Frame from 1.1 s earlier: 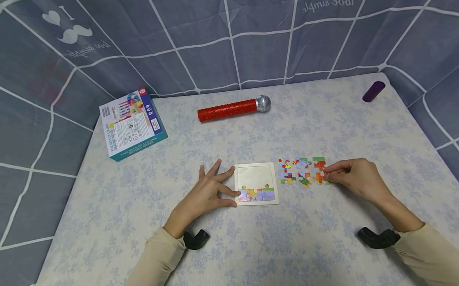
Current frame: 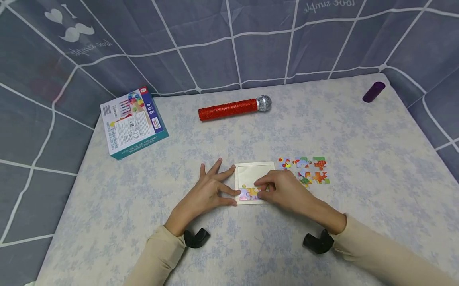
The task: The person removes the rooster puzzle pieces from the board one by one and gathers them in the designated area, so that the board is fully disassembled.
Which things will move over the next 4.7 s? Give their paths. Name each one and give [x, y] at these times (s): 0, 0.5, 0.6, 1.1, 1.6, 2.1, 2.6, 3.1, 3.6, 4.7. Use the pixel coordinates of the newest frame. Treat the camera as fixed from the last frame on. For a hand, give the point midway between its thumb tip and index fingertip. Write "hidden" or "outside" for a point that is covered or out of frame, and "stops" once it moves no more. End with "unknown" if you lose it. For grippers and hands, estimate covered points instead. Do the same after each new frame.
purple and pink puzzle piece: [244, 194] [244, 194] [244, 194] [244, 194] [244, 194] [245, 194] [260, 196] [289, 196] stops
right hand: [256, 191] [247, 194] [247, 194] [247, 194] [246, 194] [247, 194] [262, 194] [291, 194] stops

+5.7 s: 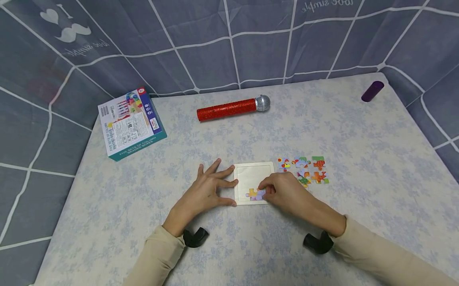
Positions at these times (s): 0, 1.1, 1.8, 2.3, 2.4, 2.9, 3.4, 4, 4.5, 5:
yellow and purple puzzle piece: [255, 194] [255, 196] [292, 194] [304, 195] [306, 195] [307, 195] [307, 194] hidden hidden hidden
right hand: [261, 194] [263, 193] [297, 191] [308, 190] [309, 190] [311, 191] [311, 191] [273, 190] [268, 192] [269, 189]

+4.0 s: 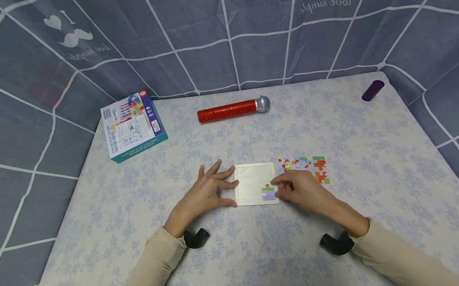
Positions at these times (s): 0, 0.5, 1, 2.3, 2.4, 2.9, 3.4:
purple and green puzzle piece: [268, 194] [268, 194] [269, 194] [325, 196] [327, 196] [328, 195] hidden
right hand: [273, 190] [268, 193] [269, 189] [325, 187] stops

